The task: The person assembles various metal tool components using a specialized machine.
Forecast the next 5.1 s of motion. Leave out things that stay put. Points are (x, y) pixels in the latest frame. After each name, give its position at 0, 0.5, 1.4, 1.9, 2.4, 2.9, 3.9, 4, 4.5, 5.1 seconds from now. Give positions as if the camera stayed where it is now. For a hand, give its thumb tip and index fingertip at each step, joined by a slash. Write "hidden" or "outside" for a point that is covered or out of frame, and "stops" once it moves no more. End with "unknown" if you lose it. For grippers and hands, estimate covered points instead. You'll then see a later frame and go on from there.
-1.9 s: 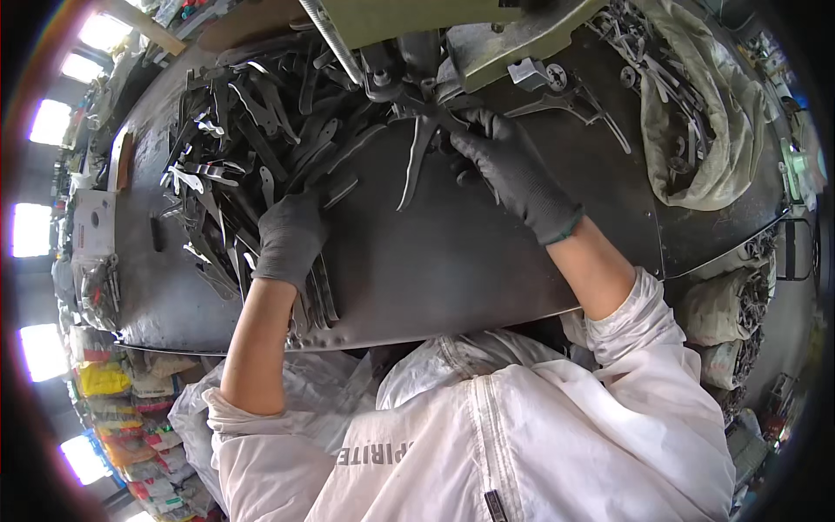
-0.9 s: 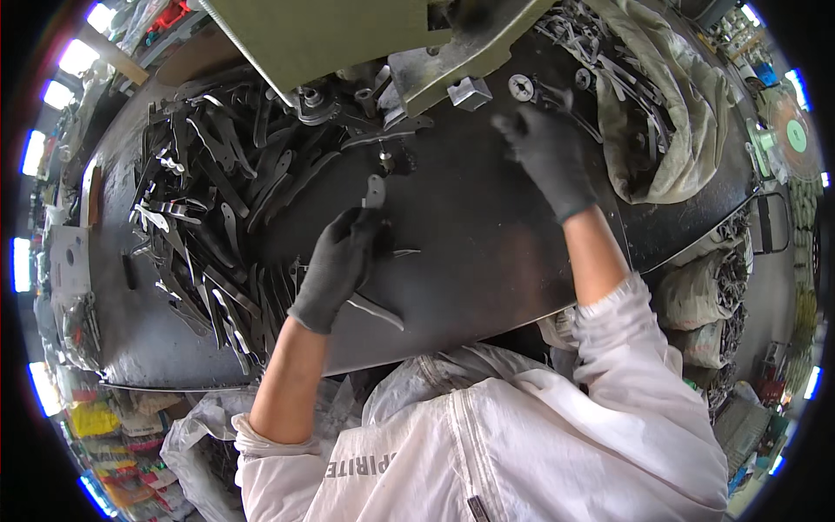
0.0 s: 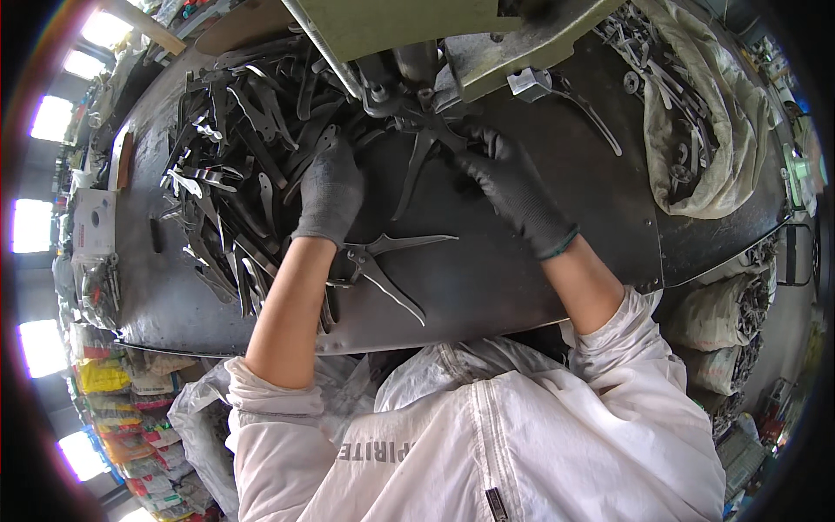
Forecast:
steel locking clamp: (431, 128) (419, 130) (396, 253) stops
steel locking clamp: (571, 99) (571, 99) (582, 111) (513, 145) (517, 130) (443, 123) (421, 125) (434, 131) (414, 136) (396, 217)
steel lever handle: (412, 176) (403, 183) (428, 275) (428, 275) hidden hidden hidden hidden hidden hidden
steel lever handle: hidden hidden hidden (309, 151) (366, 160) (401, 151) (408, 174) (438, 186) (386, 190) (422, 222)
left hand: (348, 161)/(343, 144) (361, 171)/(364, 145) (363, 177)/(365, 153) (290, 163)/(300, 140) (384, 176)/(384, 167) (397, 155)/(412, 143) (342, 184)/(326, 174) (340, 184)/(322, 171) (272, 208)/(260, 208) (222, 214)/(213, 199)
right hand: (455, 156)/(449, 134) (459, 155)/(449, 136) (532, 109)/(534, 87) (543, 166)/(534, 149) (524, 139)/(513, 129) (451, 135)/(448, 118) (450, 148)/(446, 135) (454, 159)/(447, 152) (440, 160)/(432, 143) (488, 68)/(483, 53)

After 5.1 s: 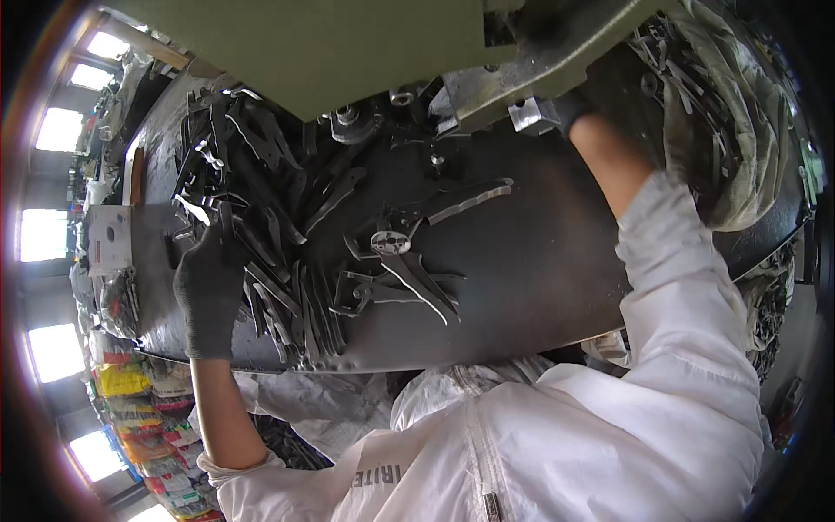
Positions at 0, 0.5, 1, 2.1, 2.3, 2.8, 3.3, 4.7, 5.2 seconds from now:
steel locking clamp: hidden (478, 189) (472, 152) (436, 147) (433, 148) (447, 159) (405, 256) stops
steel locking clamp: hidden hidden hidden hidden hidden hidden hidden (505, 127) (610, 96)
steel lever handle: (224, 228) (382, 160) (399, 174) (420, 195) (421, 196) (453, 214) hidden hidden hidden
steel lever handle: hidden hidden hidden hidden hidden hidden (403, 203) (388, 190) (390, 182)
left hand: (230, 240)/(220, 225) (391, 182)/(394, 176) (398, 181)/(414, 179) (358, 162)/(327, 155) (354, 171)/(325, 158) (281, 174)/(274, 152) (405, 213)/(405, 208) (391, 186)/(402, 194) (389, 180)/(402, 185)
right hand: (497, 71)/(492, 55) (501, 235)/(494, 203) (494, 131)/(476, 122) (462, 163)/(455, 160) (460, 164)/(454, 156) (471, 182)/(456, 165) (607, 77)/(610, 75) (543, 130)/(530, 106) (642, 114)/(627, 100)

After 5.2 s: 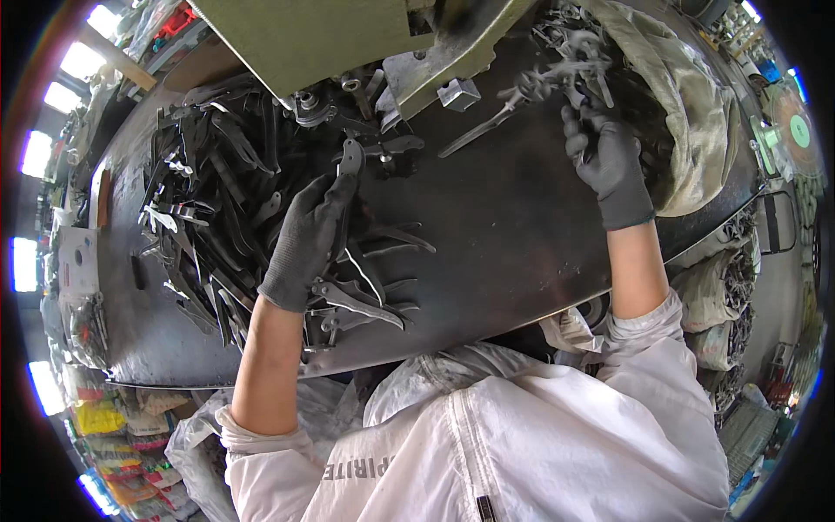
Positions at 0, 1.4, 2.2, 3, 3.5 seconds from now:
steel locking clamp: (541, 89) (385, 155) (391, 151) (385, 231) (385, 231)
steel locking clamp: hidden (490, 139) (490, 139) (496, 159) (429, 134)
steel lever handle: (347, 183) (359, 188) (405, 204) hidden hidden
steel lever handle: hidden hidden hidden (377, 195) (362, 180)
left hand: (346, 179)/(359, 186) (353, 189)/(350, 185) (220, 154)/(198, 142) (376, 203)/(378, 189) (361, 171)/(369, 172)
right hand: (575, 103)/(561, 94) (396, 161)/(394, 150) (412, 172)/(406, 163) (479, 166)/(485, 156) (438, 143)/(425, 135)

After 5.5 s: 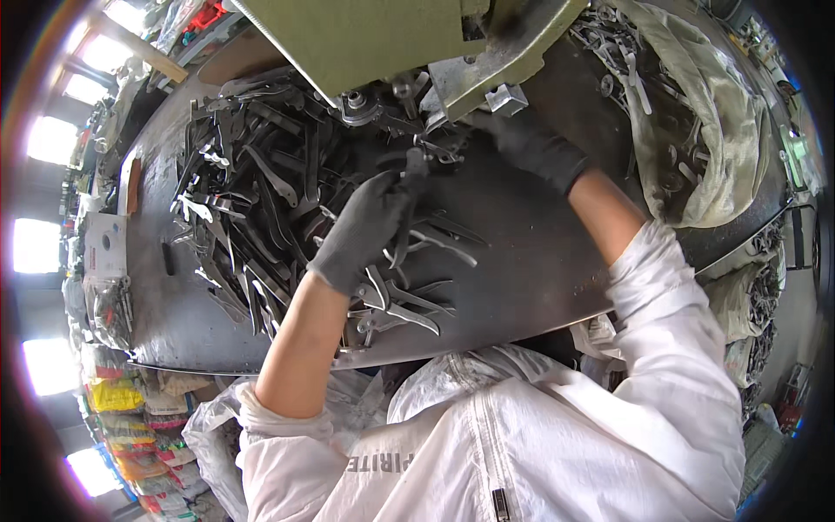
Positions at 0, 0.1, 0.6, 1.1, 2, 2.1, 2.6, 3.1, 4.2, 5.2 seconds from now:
steel locking clamp: (476, 128) (475, 128) (433, 136) (418, 145) (419, 149) (421, 149) (429, 164) (397, 245) stops
steel lever handle: (408, 198) (383, 201) (392, 182) (401, 189) (421, 196) (426, 198) (434, 212) hidden hidden hidden
steel lever handle: hidden hidden hidden hidden hidden hidden (326, 186) (390, 186) (382, 178) (396, 183)
left hand: (403, 191)/(406, 182) (383, 196)/(380, 178) (392, 163)/(393, 163) (403, 177)/(404, 179) (314, 149)/(287, 138) (308, 164)/(286, 143) (335, 207)/(334, 193) (397, 189)/(391, 194) (379, 169)/(387, 177) (393, 173)/(402, 170)
right hand: (476, 128)/(457, 107) (487, 128)/(471, 106) (446, 139)/(445, 148) (430, 148)/(432, 150) (443, 166)/(433, 152) (446, 164)/(439, 155) (450, 179)/(439, 176) (570, 51)/(593, 44) (515, 118)/(506, 111) (490, 126)/(483, 111)

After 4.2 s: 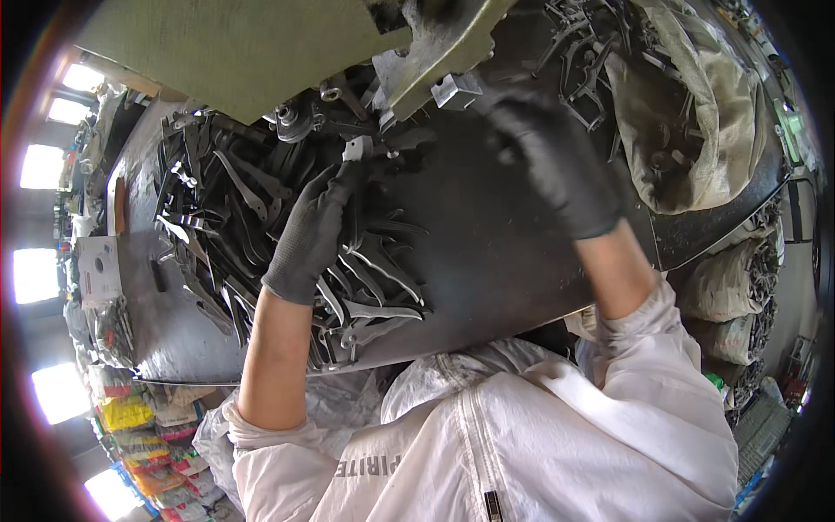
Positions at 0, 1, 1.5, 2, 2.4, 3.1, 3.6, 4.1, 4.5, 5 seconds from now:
steel locking clamp: hidden (445, 134) (393, 144) (382, 147) (377, 147) (409, 189) (379, 234) stops
steel locking clamp: hidden (583, 91) (583, 91) (583, 91) (583, 91) (583, 91) (509, 103) (418, 135) (398, 139) (393, 138)
steel lever handle: (354, 176) (368, 181) (377, 185) (388, 193) (380, 199) hidden hidden hidden hidden hidden
steel lever handle: hidden hidden hidden hidden hidden (414, 170) (356, 171) (372, 174) (377, 180) (397, 188)
left hand: (348, 168)/(361, 173) (363, 171)/(375, 165) (382, 171)/(399, 160) (270, 171)/(279, 138) (258, 194)/(269, 169) (416, 196)/(413, 186) (373, 192)/(372, 175) (362, 177)/(369, 156) (360, 191)/(378, 156) (333, 149)/(325, 147)
right hand: (492, 103)/(483, 94) (464, 113)/(457, 96) (421, 152)/(415, 133) (424, 159)/(414, 144) (421, 161)/(413, 137) (426, 172)/(410, 156) (516, 114)/(511, 96) (408, 139)/(407, 129) (398, 133)/(395, 130) (420, 146)/(420, 148)

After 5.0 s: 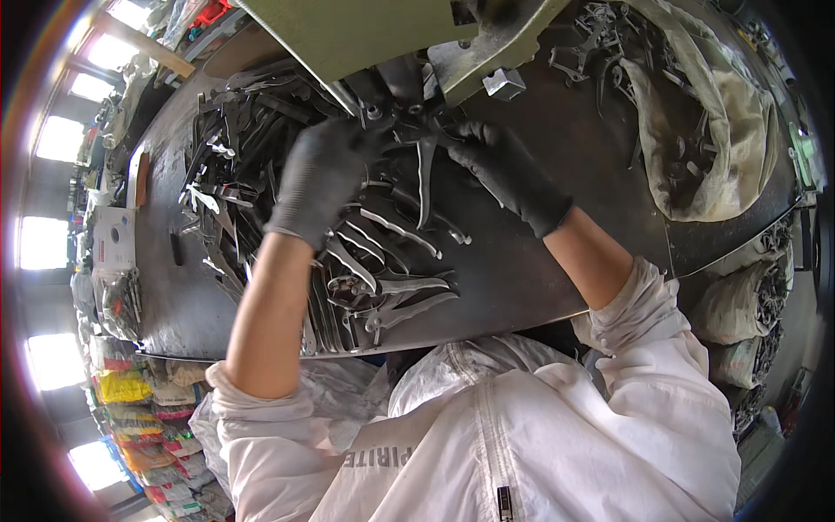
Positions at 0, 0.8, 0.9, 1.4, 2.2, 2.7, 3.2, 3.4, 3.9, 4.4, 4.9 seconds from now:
steel locking clamp: hidden hidden hidden hidden hidden hidden (395, 320) (395, 320) (372, 281) (357, 281) (232, 424)
steel locking clamp: (425, 133) (432, 142) (428, 149) (416, 221) (416, 221) (416, 221) (416, 221) (416, 221) hidden hidden hidden
steel locking clamp: (571, 60) (571, 60) (571, 60) (586, 68) (437, 128) (425, 137) (431, 137) (433, 138) (377, 175) (412, 198) (250, 372)
steel lever handle: (425, 183) (448, 197) (433, 199) hidden hidden hidden hidden hidden hidden hidden hidden
steel lever handle: hidden (308, 161) (366, 202) (414, 168) (404, 161) (438, 183) (457, 189) (467, 186) (400, 233) (418, 245) (273, 403)
left hand: (366, 141)/(357, 138) (294, 186)/(298, 150) (340, 231)/(347, 176) (421, 183)/(412, 185) (401, 163)/(406, 158) (415, 192)/(422, 184) (391, 346)/(406, 333) (391, 351)/(415, 337) (377, 281)/(378, 269) (381, 252)/(394, 246) (319, 369)/(288, 345)
right hand: (450, 143)/(449, 146) (456, 155)/(450, 156) (452, 161)/(445, 158) (595, 40)/(582, 27) (441, 137)/(439, 128) (442, 145)/(445, 139) (459, 149)/(455, 141) (464, 155)/(460, 149) (408, 205)/(407, 153) (428, 245)/(415, 204) (245, 430)/(205, 402)

